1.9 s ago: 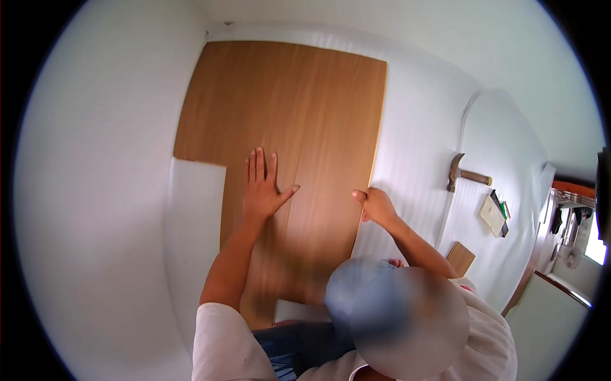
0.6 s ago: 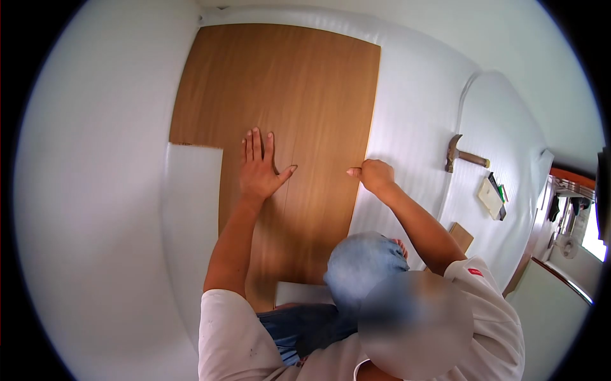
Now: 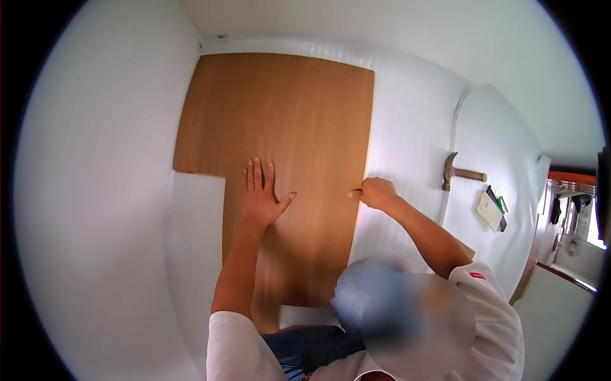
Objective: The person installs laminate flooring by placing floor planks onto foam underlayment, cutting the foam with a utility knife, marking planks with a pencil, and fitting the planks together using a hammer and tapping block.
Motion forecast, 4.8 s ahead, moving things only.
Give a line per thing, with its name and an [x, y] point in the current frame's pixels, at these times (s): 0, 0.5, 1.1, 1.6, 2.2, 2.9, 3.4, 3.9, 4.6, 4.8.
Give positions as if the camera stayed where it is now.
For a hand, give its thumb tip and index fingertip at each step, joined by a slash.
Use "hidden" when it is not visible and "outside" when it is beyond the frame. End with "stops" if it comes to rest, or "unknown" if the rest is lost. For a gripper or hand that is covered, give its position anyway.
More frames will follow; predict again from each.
short wood laminate plank: [467, 252] [467, 252] [467, 252] [445, 278] [471, 251] [399, 138] stops
left hand: [292, 193]/[270, 162] [292, 191]/[271, 161] [350, 234]/[331, 217] [351, 237]/[340, 220] [355, 201]/[351, 186] [375, 152]/[376, 135] stops
right hand: [350, 188]/[363, 191] [335, 135]/[338, 116] [436, 228]/[437, 219] [453, 265]/[465, 264] [492, 242]/[488, 241] [419, 111]/[417, 119] stops

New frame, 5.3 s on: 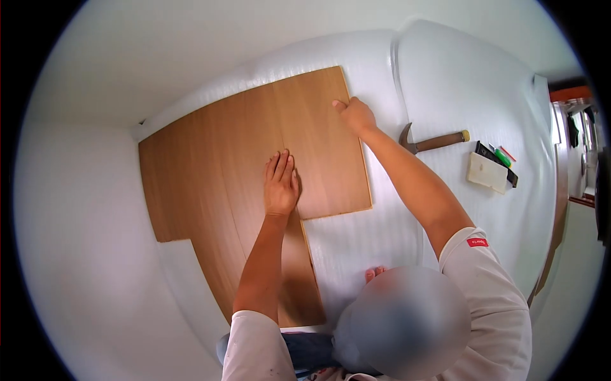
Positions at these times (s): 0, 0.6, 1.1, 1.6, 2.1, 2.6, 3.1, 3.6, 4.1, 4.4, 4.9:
short wood laminate plank: [327, 145] [318, 136] [317, 133] [317, 134] [316, 135] [317, 138] [322, 145] stops
claw hammer: [432, 144] [432, 144] [432, 144] [432, 144] [432, 144] [432, 144] [432, 144] [438, 162] [464, 198] [471, 201] [471, 201]
left hand: [293, 172]/[292, 157] [284, 143]/[284, 120] [283, 141]/[281, 121] [282, 142]/[281, 122] [272, 136]/[277, 118] [279, 137]/[279, 117] [351, 198]/[334, 177] [348, 194]/[333, 176] [350, 199]/[333, 177] [352, 202]/[333, 177] [349, 179]/[336, 164]
right hand: [336, 101]/[350, 107] [337, 126]/[355, 131] [337, 123]/[360, 133] [336, 125]/[359, 134] [346, 139]/[356, 136] [354, 140]/[355, 132] [372, 143]/[370, 133] [425, 168]/[426, 156] [461, 200]/[464, 189] [395, 146]/[405, 122] [386, 141]/[392, 118]

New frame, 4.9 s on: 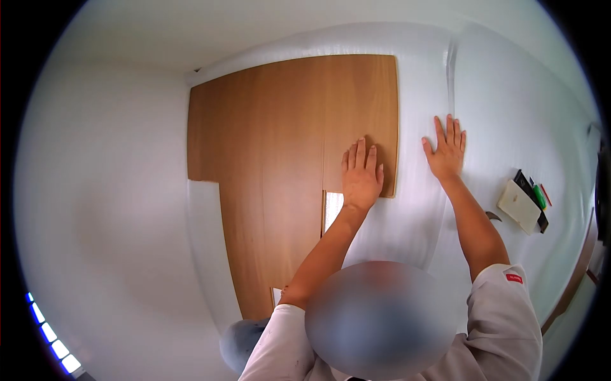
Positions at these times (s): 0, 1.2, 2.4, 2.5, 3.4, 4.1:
left hand: [379, 165]/[370, 147] [399, 131]/[404, 114] [524, 125]/[535, 126] [531, 128]/[540, 130] [531, 130]/[540, 134] [528, 128]/[537, 134]
right hand: [427, 139]/[438, 118] [427, 140]/[438, 117] [444, 141]/[451, 124] [440, 141]/[448, 123] [449, 147]/[451, 121] [557, 142]/[564, 132]

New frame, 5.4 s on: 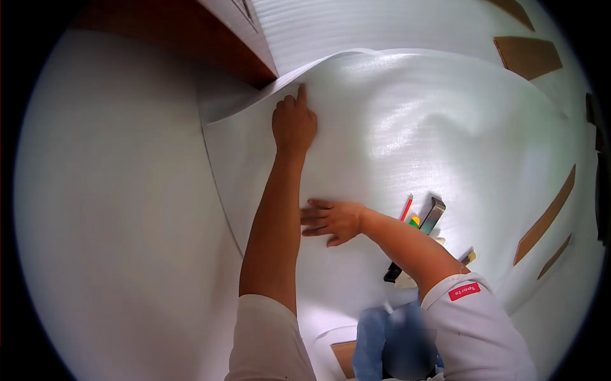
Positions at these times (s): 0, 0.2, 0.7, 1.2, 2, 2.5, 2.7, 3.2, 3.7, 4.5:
left hand: [303, 108]/[301, 87] [307, 103]/[305, 85] [312, 101]/[310, 84] [312, 103]/[310, 86] [313, 99]/[311, 82] [316, 104]/[315, 89] [316, 104]/[316, 90] [376, 56]/[381, 38] outside outside
right hand: [330, 242]/[307, 232] [330, 244]/[308, 234] [330, 244]/[307, 232] [330, 241]/[308, 230] [339, 61]/[321, 44] [335, 53]/[318, 37] [336, 55]/[318, 38] [337, 53]/[318, 37] [340, 55]/[324, 43] [339, 50]/[323, 34]

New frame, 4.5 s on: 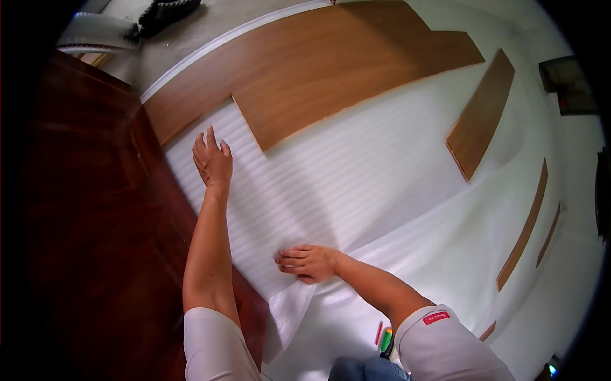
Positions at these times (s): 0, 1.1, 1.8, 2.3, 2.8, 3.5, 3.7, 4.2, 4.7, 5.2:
green utility knife: [386, 340] [386, 340] [386, 340] [386, 340] [386, 340] [386, 340] [385, 336] [390, 343] [432, 342] hidden
red pencil: [378, 333] [378, 333] [378, 333] [378, 333] [378, 333] [405, 331] [413, 331] [424, 344] hidden hidden
left hand: [219, 141]/[207, 125] [215, 125]/[204, 111] [309, 255]/[302, 245] [325, 279]/[313, 271] [323, 278]/[311, 268] [322, 280]/[314, 269] [323, 279]/[314, 270] outside outside outside
right hand: [299, 277]/[283, 269] [300, 274]/[284, 267] [299, 269]/[286, 264] [300, 267]/[283, 264] [328, 271]/[319, 266] [391, 328]/[393, 325] [388, 339]/[386, 334] [398, 351]/[398, 348] [429, 352]/[433, 344] [430, 351]/[437, 346]

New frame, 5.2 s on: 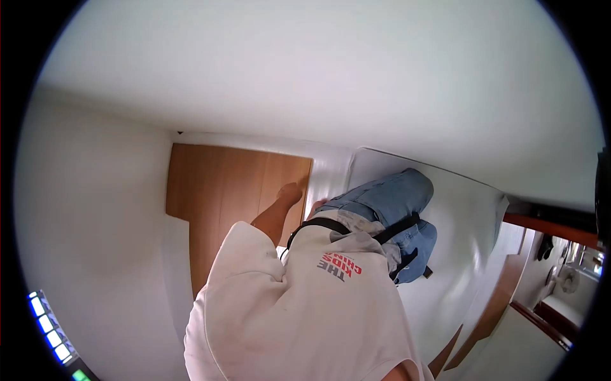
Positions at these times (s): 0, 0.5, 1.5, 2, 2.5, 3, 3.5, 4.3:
green utility knife: hidden hidden [395, 285] [398, 270] [403, 275] [405, 282] stops
red pencil: hidden hidden hidden [385, 287] [385, 289] [419, 318] outside outside
left hand: [297, 189]/[294, 190] [299, 210]/[295, 197] [307, 179]/[301, 179] [428, 219]/[436, 209] [414, 243]/[426, 236] [414, 259]/[416, 253] [376, 248]/[367, 240] [228, 355]/[226, 346]
right hand: [382, 290]/[380, 297] [430, 269]/[425, 279] [394, 282]/[392, 287] [395, 267]/[394, 272] [399, 271]/[396, 278] [412, 318]/[409, 316] outside outside

